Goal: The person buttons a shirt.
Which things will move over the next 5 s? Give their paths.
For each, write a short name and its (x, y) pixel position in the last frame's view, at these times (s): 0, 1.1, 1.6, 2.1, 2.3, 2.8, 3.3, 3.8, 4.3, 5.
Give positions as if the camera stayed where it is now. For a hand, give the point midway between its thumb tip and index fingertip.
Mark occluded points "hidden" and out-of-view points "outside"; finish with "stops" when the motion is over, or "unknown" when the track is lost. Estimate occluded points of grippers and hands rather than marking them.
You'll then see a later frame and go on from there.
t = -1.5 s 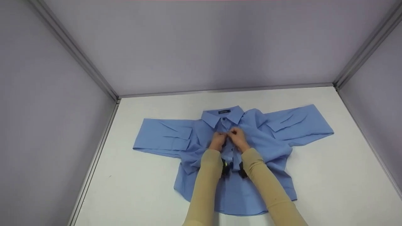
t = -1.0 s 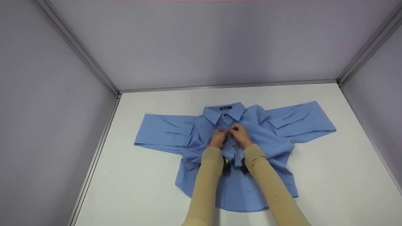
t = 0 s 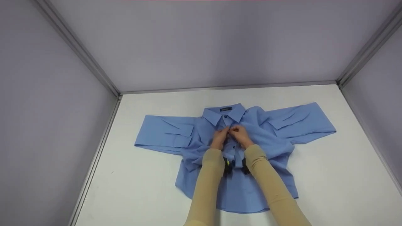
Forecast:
left hand: (228, 131) (225, 134) (224, 135) (224, 134) (225, 132) (226, 131) (227, 137) (232, 151) (230, 152) (228, 153)
right hand: (229, 131) (229, 132) (229, 133) (228, 132) (230, 132) (231, 143) (234, 143) (238, 144) (234, 152) (233, 156)

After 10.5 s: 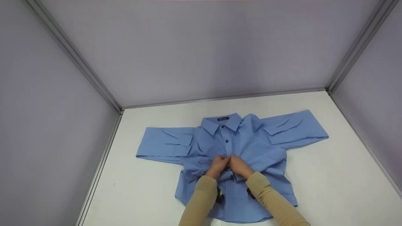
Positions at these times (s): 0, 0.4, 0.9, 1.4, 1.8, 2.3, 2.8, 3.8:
left hand: (227, 160) (227, 161) (225, 161) (224, 161) (225, 161) (225, 161) (226, 163) (235, 180)

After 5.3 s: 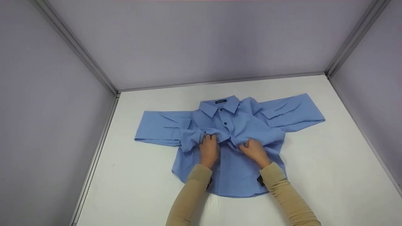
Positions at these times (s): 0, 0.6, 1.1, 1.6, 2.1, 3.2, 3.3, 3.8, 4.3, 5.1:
left hand: (215, 141) (213, 127) (223, 137) (223, 131) (221, 144) (228, 146) (228, 146) (229, 146) (226, 145) (225, 145)
right hand: (243, 147) (243, 131) (237, 141) (234, 146) (234, 143) (232, 143) stops

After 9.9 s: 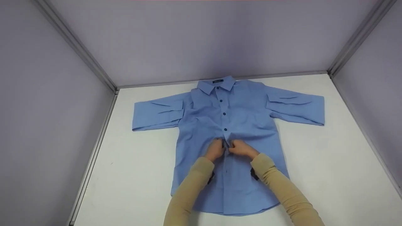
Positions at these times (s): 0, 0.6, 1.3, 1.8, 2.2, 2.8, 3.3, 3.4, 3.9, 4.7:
left hand: (223, 146) (221, 148) (221, 149) (221, 148) (219, 149) (218, 149) (218, 149) (217, 150) (222, 160) (225, 177)
right hand: (231, 149) (225, 148) (224, 149) (223, 149) (225, 149) (227, 150) (225, 150) (225, 150) (229, 160) (237, 177)

